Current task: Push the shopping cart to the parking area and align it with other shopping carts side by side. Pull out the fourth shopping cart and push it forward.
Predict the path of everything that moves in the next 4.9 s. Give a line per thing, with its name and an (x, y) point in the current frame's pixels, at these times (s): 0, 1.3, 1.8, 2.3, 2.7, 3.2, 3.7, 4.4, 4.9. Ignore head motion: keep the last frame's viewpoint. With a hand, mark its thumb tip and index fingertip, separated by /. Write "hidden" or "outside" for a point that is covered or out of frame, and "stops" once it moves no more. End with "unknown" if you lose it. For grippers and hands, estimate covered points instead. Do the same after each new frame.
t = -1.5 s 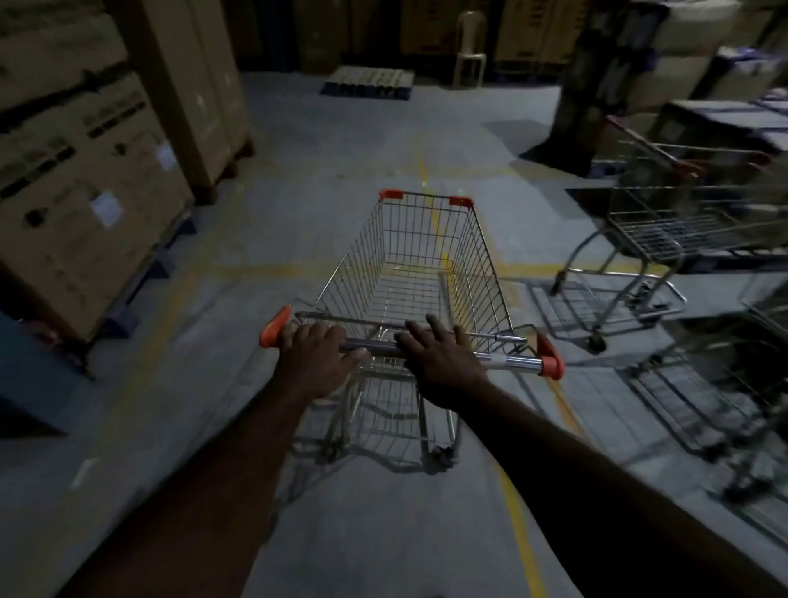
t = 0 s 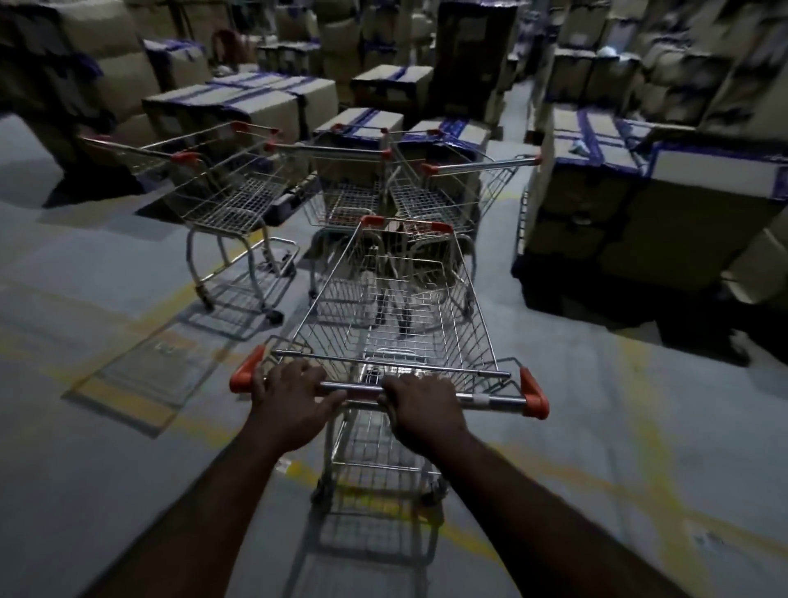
metal shopping cart with red corners: (394, 321) (562, 210) (598, 188) (606, 180) (600, 168) (569, 176) (569, 176) hidden hidden
left hand: (340, 392)/(326, 379) (525, 239)/(507, 241) (573, 220)/(549, 224) (583, 209)/(560, 212) (580, 187)/(568, 183) (627, 219)/(622, 213) outside unknown
right hand: (380, 394)/(385, 390) (543, 251)/(546, 249) (589, 225)/(587, 229) (598, 214)/(597, 211) (598, 196)/(610, 189) (632, 227)/(661, 217) outside unknown

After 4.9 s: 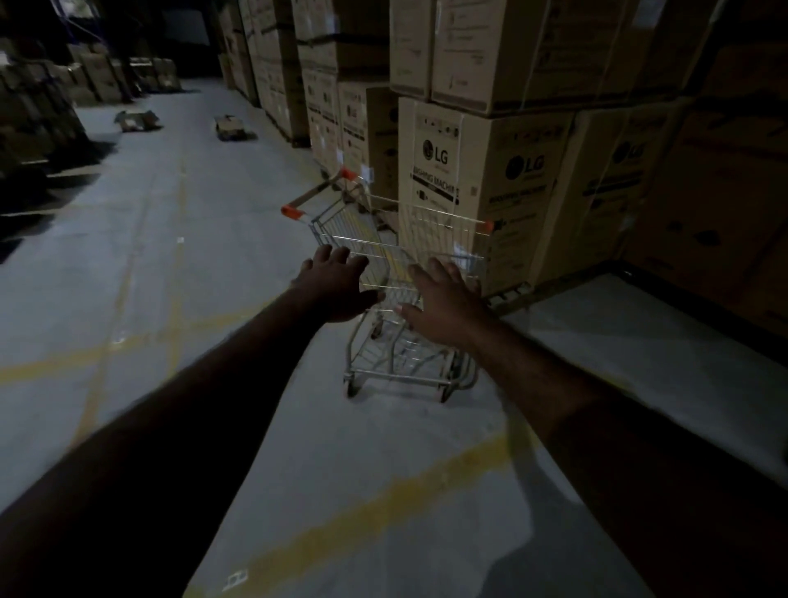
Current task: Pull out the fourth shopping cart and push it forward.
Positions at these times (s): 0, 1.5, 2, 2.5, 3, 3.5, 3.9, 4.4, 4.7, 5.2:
metal shopping cart missing one red corner: (400, 256) hidden hidden (367, 211) (365, 218) (334, 219) (283, 221) (162, 235) (76, 265) outside
left hand: (384, 297)/(363, 260) (250, 178)/(250, 169) unknown

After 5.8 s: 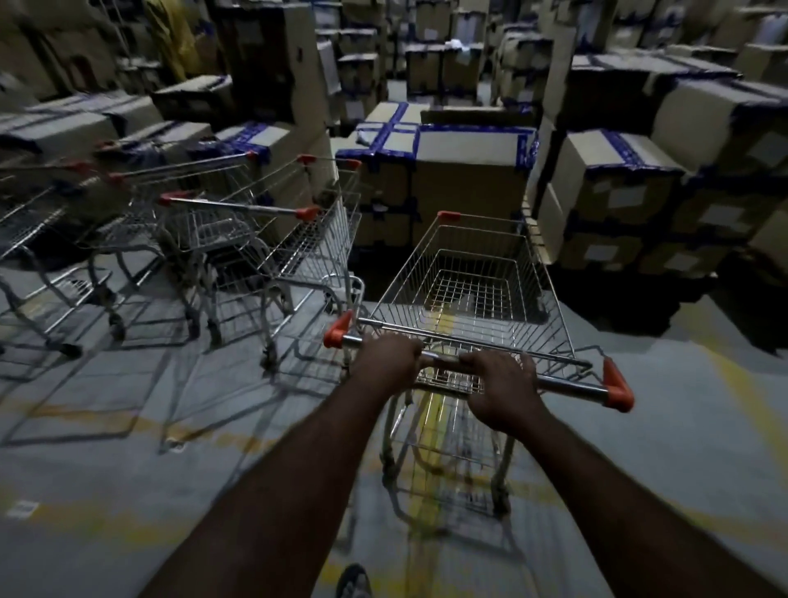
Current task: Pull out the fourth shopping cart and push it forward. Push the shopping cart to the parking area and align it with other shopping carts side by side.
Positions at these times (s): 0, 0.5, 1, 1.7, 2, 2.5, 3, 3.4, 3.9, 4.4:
metal shopping cart missing one red corner: (470, 298) (398, 215) (367, 184) (355, 175) (347, 176) hidden hidden hidden hidden hidden
metal shopping cart with white handle label: (27, 216) (27, 216) (27, 216) (27, 216) (27, 216) (27, 216) (27, 216) (27, 216) (27, 216) outside
left hand: (427, 357)/(415, 362) (382, 267)/(374, 271) (354, 232)/(348, 234) (345, 215)/(334, 203) (297, 185)/(295, 171) (59, 177)/(53, 169) outside outside outside outside
right hand: (474, 395)/(458, 351) (417, 281)/(410, 263) (381, 238)/(374, 228) (343, 206)/(348, 204) (301, 177)/(312, 171) (63, 161)/(77, 157) outside outside outside outside

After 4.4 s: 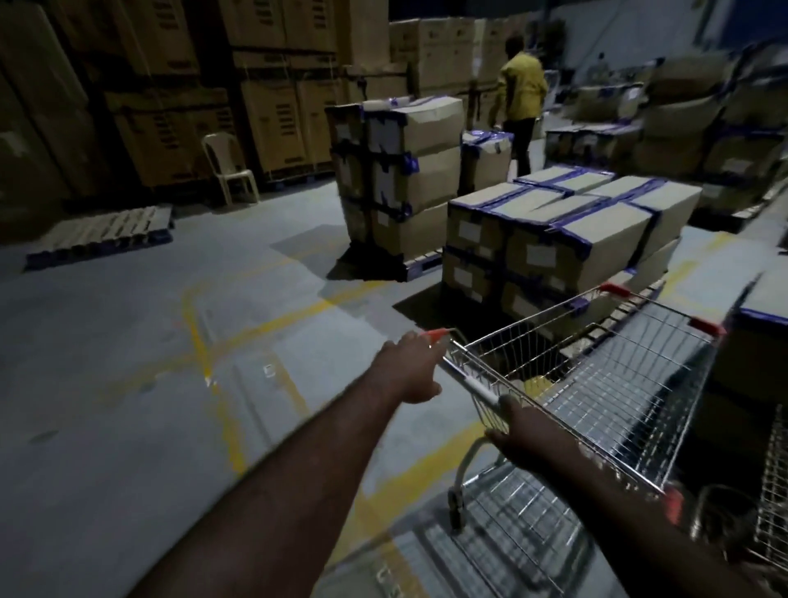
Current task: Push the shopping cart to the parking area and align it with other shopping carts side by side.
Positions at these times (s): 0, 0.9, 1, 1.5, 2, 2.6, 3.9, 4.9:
metal shopping cart with white handle label: (585, 392) (611, 391) (600, 403) (529, 383) (517, 380) (516, 377) (505, 386) (473, 367)
left hand: (439, 385)/(443, 338) (441, 374)/(428, 374) (426, 386)/(412, 384) (354, 402)/(356, 390) (338, 394)/(332, 393) (334, 369)/(319, 368) (313, 374)/(331, 365) (626, 445)/(645, 403)
right hand: (483, 432)/(498, 411) (480, 414)/(509, 450) (465, 429)/(493, 464) (389, 439)/(416, 468) (396, 451)/(401, 467) (383, 422)/(392, 438) (352, 417)/(379, 424) (629, 474)/(694, 459)

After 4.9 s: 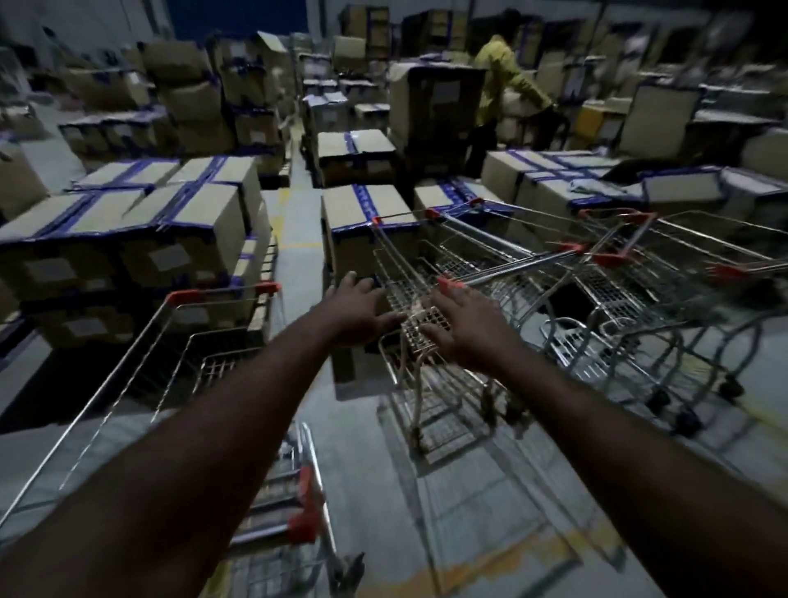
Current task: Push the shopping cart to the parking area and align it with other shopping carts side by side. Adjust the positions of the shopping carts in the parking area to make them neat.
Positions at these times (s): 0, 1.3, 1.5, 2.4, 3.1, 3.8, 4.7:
metal shopping cart with red corners: (453, 286) (488, 248) (489, 243) (463, 257) (448, 286) (459, 330) (475, 330)
left hand: (403, 312)/(386, 286) (502, 272)/(494, 275) (502, 270)/(491, 275) (458, 289)/(440, 297) (419, 357)/(410, 322) (414, 404)/(425, 389) (423, 414)/(414, 381)
right hand: (421, 322)/(429, 293) (549, 267)/(549, 263) (549, 252)/(550, 243) (504, 282)/(506, 287) (485, 322)/(494, 326) (510, 370)/(518, 390) (485, 380)/(513, 403)

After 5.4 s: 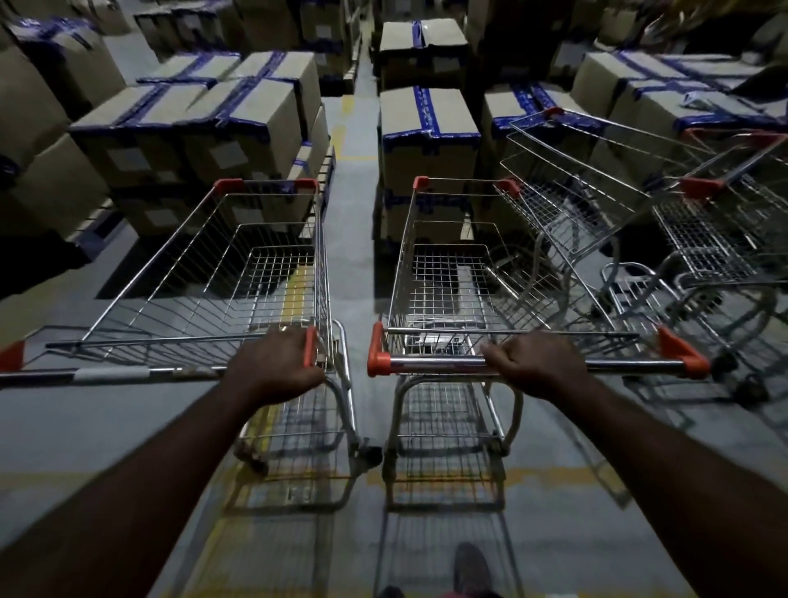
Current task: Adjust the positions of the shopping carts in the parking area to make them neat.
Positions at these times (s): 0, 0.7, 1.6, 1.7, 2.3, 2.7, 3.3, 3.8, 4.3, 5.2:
metal shopping cart with white handle label: (228, 281) (230, 277) (216, 289) (220, 291) (227, 278) (221, 304) (220, 290) (219, 272) (221, 285) (227, 296)
metal shopping cart with red corners: (478, 281) (447, 266) (397, 290) (400, 289) (412, 294) (404, 320) (352, 302) (364, 289) (369, 285) (386, 288)
left hand: (327, 372)/(315, 350) (290, 373)/(278, 318) (292, 404)/(274, 344) (298, 402)/(275, 345) (313, 409)/(281, 343) (302, 457)/(296, 374) (272, 428)/(274, 347) (277, 404)/(282, 324) (282, 404)/(281, 338) (273, 427)/(279, 368)
right hand: (478, 347)/(511, 371) (438, 327)/(474, 351) (404, 356)/(447, 377) (402, 356)/(447, 379) (404, 359)/(446, 388) (350, 418)/(375, 414) (322, 393)/(346, 388) (331, 377)/(350, 376) (334, 364)/(356, 373) (345, 360)/(363, 366)

